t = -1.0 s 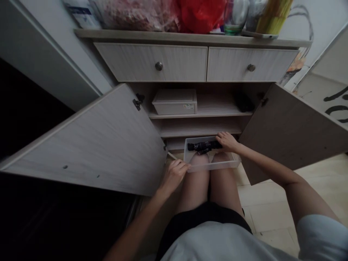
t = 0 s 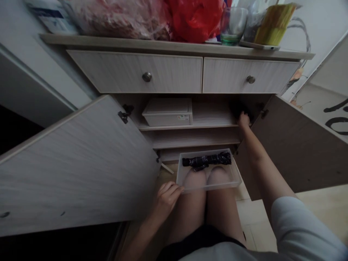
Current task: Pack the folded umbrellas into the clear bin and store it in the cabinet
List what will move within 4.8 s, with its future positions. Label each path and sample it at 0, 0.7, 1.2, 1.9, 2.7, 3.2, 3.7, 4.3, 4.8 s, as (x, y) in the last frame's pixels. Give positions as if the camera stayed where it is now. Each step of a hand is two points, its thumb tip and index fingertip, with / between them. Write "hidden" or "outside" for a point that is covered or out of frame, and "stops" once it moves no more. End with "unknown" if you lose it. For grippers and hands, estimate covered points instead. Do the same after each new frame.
blue plaid folded umbrella: (238, 109) (225, 136) (211, 173) (207, 171) stops
navy folded umbrella: (246, 117) (246, 117) (246, 117) (246, 117) (244, 110) (241, 110) (229, 127) (213, 180) (211, 184)
right hand: (239, 121)/(242, 115) (239, 141)/(237, 134) (228, 173)/(221, 166) (227, 172)/(220, 168) (244, 120)/(246, 115) (241, 121)/(244, 118) (241, 136)/(239, 129) (230, 182)/(221, 174) (230, 160)/(230, 157)

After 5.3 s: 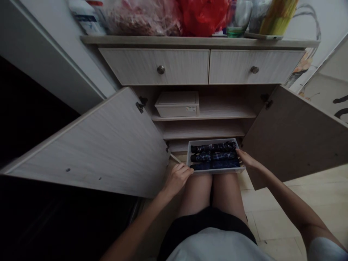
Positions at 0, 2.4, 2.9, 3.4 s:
clear plastic bin: (215, 156) hidden (241, 145) (235, 148)
white plastic drawer case: (178, 104) (175, 122) (182, 140) (185, 143)
black patterned folded umbrella: (213, 147) hidden (242, 136) (236, 139)
blue plaid folded umbrella: (214, 157) hidden (241, 145) (236, 147)
navy folded umbrella: (215, 165) hidden (240, 152) (236, 156)
left hand: (190, 171)/(193, 172) (152, 127)/(154, 127) (155, 147)/(158, 145) (160, 151)/(163, 148)

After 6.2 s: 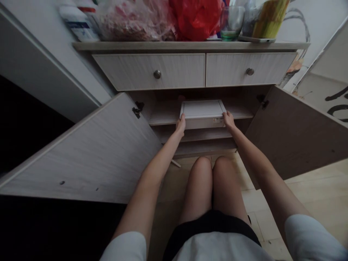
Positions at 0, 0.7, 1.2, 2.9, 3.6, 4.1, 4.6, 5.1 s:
white plastic drawer case: (203, 114) (202, 110) (202, 104) (200, 101) stops
light wood cabinet door: (98, 154) (98, 154) (98, 154) (98, 154) (98, 154) (105, 155) (147, 146) (170, 126)
light wood cabinet door: (288, 136) (288, 136) (288, 136) (288, 136) (288, 136) (290, 134) (269, 133) (244, 122)
left hand: (183, 113)/(183, 117) (199, 125)/(195, 114) (197, 116)/(194, 105) (196, 106)/(194, 99) (125, 181)/(134, 176) (68, 190)/(79, 165) (146, 170)/(148, 168) (192, 133)/(194, 133)
right hand: (223, 111)/(221, 112) (211, 125)/(212, 114) (209, 116)/(210, 106) (203, 109)/(208, 100) unknown

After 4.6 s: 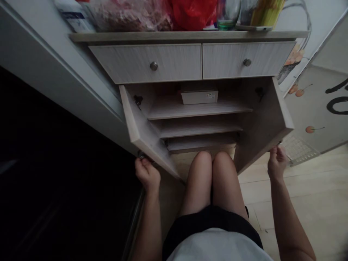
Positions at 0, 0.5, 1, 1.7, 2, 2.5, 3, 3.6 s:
light wood cabinet door: (145, 138) (168, 118) (168, 117) stops
light wood cabinet door: (265, 125) (241, 114) (235, 113) stops
left hand: (143, 159)/(145, 159) (189, 125)/(191, 126) (198, 112)/(199, 116) (199, 105)/(200, 109) (199, 104)/(200, 109) (201, 120)/(200, 109) (187, 113)/(187, 105) (192, 106)/(193, 104)
right hand: (273, 147)/(267, 148) (227, 127)/(224, 128) (211, 113)/(210, 113) (208, 106)/(207, 107) (208, 105)/(207, 107) (208, 126)/(208, 117) (216, 113)/(218, 101) (213, 102)/(211, 100)

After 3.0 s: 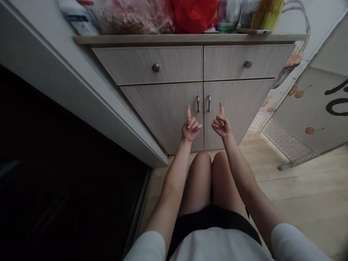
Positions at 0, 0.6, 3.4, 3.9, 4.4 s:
white plastic drawer case: hidden hidden (201, 98) (198, 102) (196, 106)
left hand: (188, 114)/(189, 107) (194, 108)/(194, 106) (185, 93)/(184, 93) unknown
right hand: (217, 115)/(219, 103) (214, 104)/(212, 102) (214, 92)/(215, 92) (217, 95)/(216, 97) (223, 101)/(219, 108)

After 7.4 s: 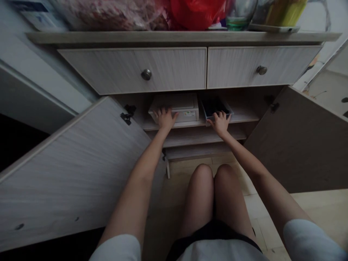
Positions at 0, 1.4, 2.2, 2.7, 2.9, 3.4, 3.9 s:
left hand: (178, 113)/(172, 107) (206, 122)/(206, 121) (207, 121)/(206, 121) (206, 119)/(205, 121) (206, 120)/(205, 121) (206, 119)/(205, 121) (208, 121)/(209, 119)
right hand: (208, 118)/(212, 116) (204, 112)/(219, 101) (205, 113)/(216, 103) unknown

